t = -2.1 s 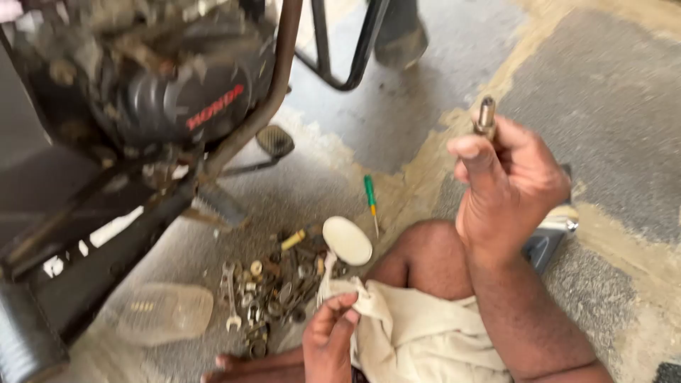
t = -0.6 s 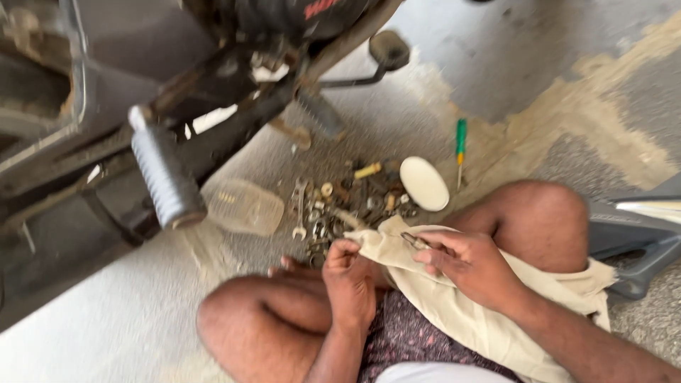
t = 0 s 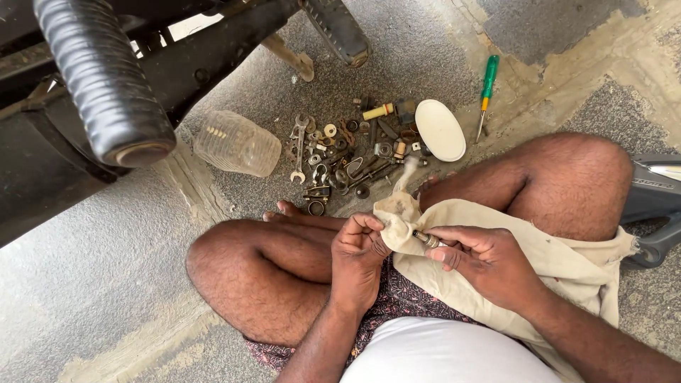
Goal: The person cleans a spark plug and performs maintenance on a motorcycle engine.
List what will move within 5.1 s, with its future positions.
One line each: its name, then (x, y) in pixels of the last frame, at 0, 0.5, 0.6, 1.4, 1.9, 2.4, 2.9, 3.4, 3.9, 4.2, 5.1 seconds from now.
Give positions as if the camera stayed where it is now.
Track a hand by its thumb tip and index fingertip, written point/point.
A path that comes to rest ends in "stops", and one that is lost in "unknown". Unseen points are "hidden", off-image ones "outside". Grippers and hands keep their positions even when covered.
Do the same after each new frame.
spark plug: (432, 242) (440, 260) (438, 262) (431, 241) (447, 228) (440, 234) (437, 233) (437, 237) (432, 240) (435, 240) (454, 214)
cream cloth rag: (511, 274) (533, 285) (538, 280) (535, 281) (526, 287) (514, 288) (517, 285) (527, 283) (538, 286) (541, 283) (516, 286)
left hand: (391, 237)/(380, 226) (417, 250)/(417, 247) (414, 250)/(413, 247) (404, 235)/(404, 232) (395, 230)/(397, 222) (403, 232)/(409, 225) (403, 231)/(410, 224) (409, 234)/(415, 226) (414, 246)/(405, 233) (416, 243)/(408, 234) (401, 219)/(410, 214)
right hand: (437, 256)/(426, 234) (439, 250)/(428, 276) (440, 247)/(432, 275) (428, 252)/(425, 226) (454, 238)/(436, 219) (452, 243)/(430, 231) (449, 244)/(430, 228) (442, 251)/(430, 228) (449, 252)/(430, 228) (439, 250)/(431, 227) (463, 226)/(443, 210)

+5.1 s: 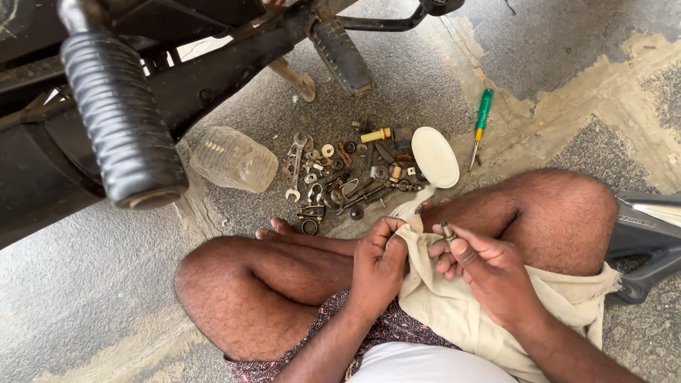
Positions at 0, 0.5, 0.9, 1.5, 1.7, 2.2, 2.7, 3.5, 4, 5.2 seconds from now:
spark plug: (450, 235) (449, 237) (448, 242) (439, 254) (427, 259) (415, 248) (468, 256) (346, 115) outside outside
cream cloth rag: (511, 311) (513, 310) (511, 308) (524, 308) (524, 310) (511, 309) outside (473, 341) hidden hidden
green-handled screwdriver: (480, 127) (480, 127) (480, 127) (480, 127) (480, 127) (480, 127) (480, 127) (480, 127) (516, 175) (554, 136)
left hand: (399, 237)/(408, 233) (408, 233)/(413, 229) (418, 238)/(421, 232) (422, 258)/(423, 251) (409, 261)/(413, 255) (386, 249)/(392, 240) (341, 263)/(336, 247) (361, 130)/(358, 86) outside outside
right hand: (459, 247)/(440, 231) (457, 249)/(439, 230) (455, 255)/(437, 236) (439, 263)/(434, 239) (424, 270)/(421, 243) (417, 259)/(411, 237) (481, 272)/(469, 244) (496, 154)/(490, 135) (529, 169)/(511, 165) (564, 154)/(565, 138)

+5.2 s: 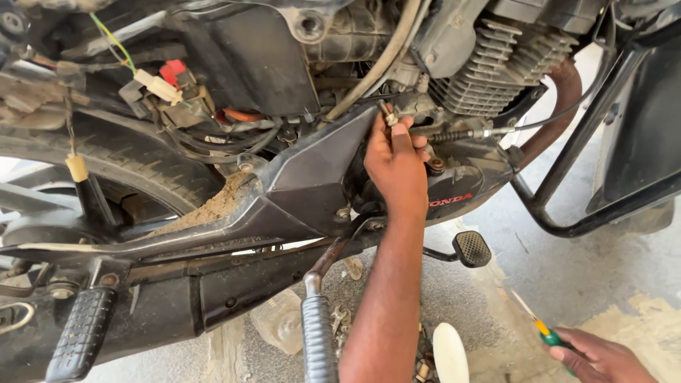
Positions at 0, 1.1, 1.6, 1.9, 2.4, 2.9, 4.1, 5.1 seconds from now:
green-handled screwdriver: (544, 330) (437, 136) (451, 133) (450, 133) (448, 131) (443, 127) (444, 119) (442, 121)
left hand: (401, 128)/(394, 106) (415, 112)/(411, 107) (393, 112)/(388, 116) (396, 121)/(381, 110) (389, 126)/(386, 127) (388, 120)/(384, 125) (391, 116)/(382, 114) (393, 117)/(383, 114)
right hand: (552, 349)/(553, 333) (446, 152)/(450, 127) (462, 128)/(441, 111) (462, 130)/(439, 118) (457, 125)/(435, 116) (448, 127)/(433, 116) (447, 128)/(437, 107) (439, 132)/(435, 108)

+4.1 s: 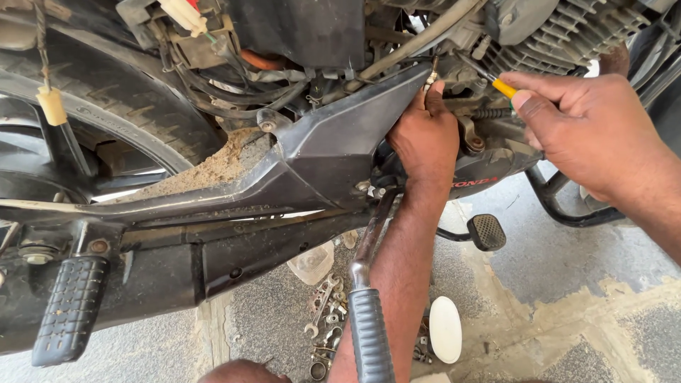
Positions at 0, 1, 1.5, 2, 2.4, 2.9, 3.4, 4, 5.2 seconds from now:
right hand: (520, 106)/(506, 79) (516, 112)/(513, 81) (512, 111)/(507, 79) (512, 114)/(504, 81) (514, 116)/(506, 81) (519, 120)/(505, 82) (516, 117)/(504, 78) (516, 117)/(504, 79) (536, 129)/(506, 81)

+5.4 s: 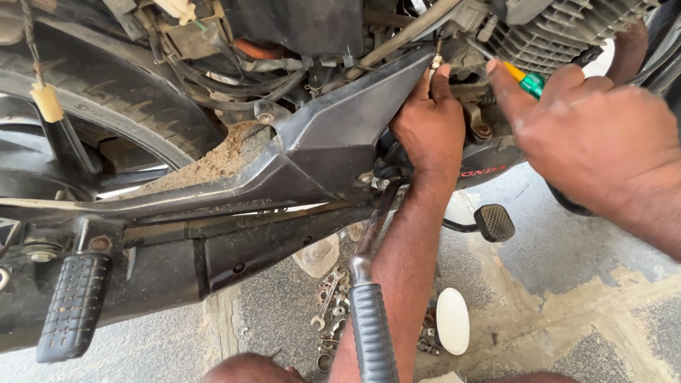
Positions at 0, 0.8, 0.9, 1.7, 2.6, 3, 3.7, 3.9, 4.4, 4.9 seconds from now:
spark plug: (436, 62) (438, 62) (439, 62) (449, 84) (451, 271) (437, 282) (440, 292) (439, 293) (441, 302) (443, 310)
green-handled screwdriver: (524, 79) (505, 70) (510, 69) (575, 301) (504, 323) (514, 325) (525, 324) stops
left hand: (445, 67)/(430, 63) (447, 67)/(434, 63) (447, 67)/(435, 64) (456, 91)/(443, 72) (459, 282)/(453, 259) (439, 290)/(441, 272) (443, 303)/(443, 282) (439, 305)/(439, 288) (441, 311)/(443, 294) (441, 309)/(444, 298)
right hand: (554, 108)/(501, 68) (531, 103)/(508, 62) (527, 98)/(506, 58) (565, 306)/(575, 300) (504, 322)/(503, 314) (498, 321)/(509, 309) (486, 303)/(483, 297) (447, 322)/(443, 306) (441, 317)/(439, 310) (449, 324)/(439, 311)

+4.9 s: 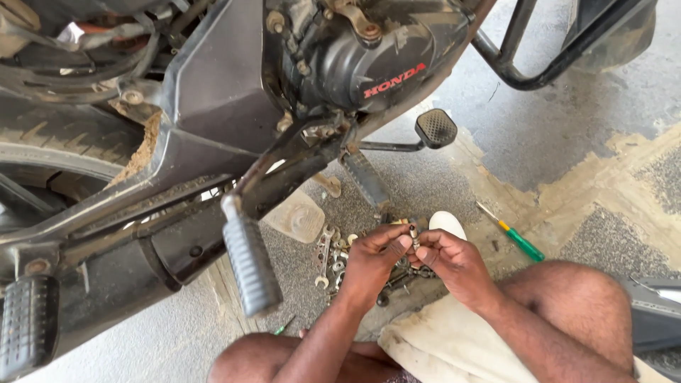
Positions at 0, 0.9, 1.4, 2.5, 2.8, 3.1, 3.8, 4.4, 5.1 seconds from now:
spark plug: (413, 240) (417, 244) (419, 248) (418, 250) (418, 247) (412, 245) (393, 248) (405, 254) (407, 254)
green-handled screwdriver: (511, 232) (511, 232) (511, 232) (511, 232) (511, 232) (511, 232) (490, 216) (465, 218) (480, 233)
left hand: (407, 240)/(410, 229) (414, 248)/(415, 241) (413, 252)/(421, 241) (410, 248)/(421, 239) (418, 254)/(422, 239) (417, 256)/(416, 236) (396, 256)/(398, 240) (404, 260)/(412, 245) (408, 257)/(412, 248)
right hand: (423, 252)/(414, 244) (423, 257)/(409, 251) (425, 258)/(414, 245) (423, 262)/(414, 255) (421, 259)/(414, 252) (417, 256)/(414, 247) (481, 216)/(487, 208) (463, 197)/(463, 167) (445, 250)/(430, 244)

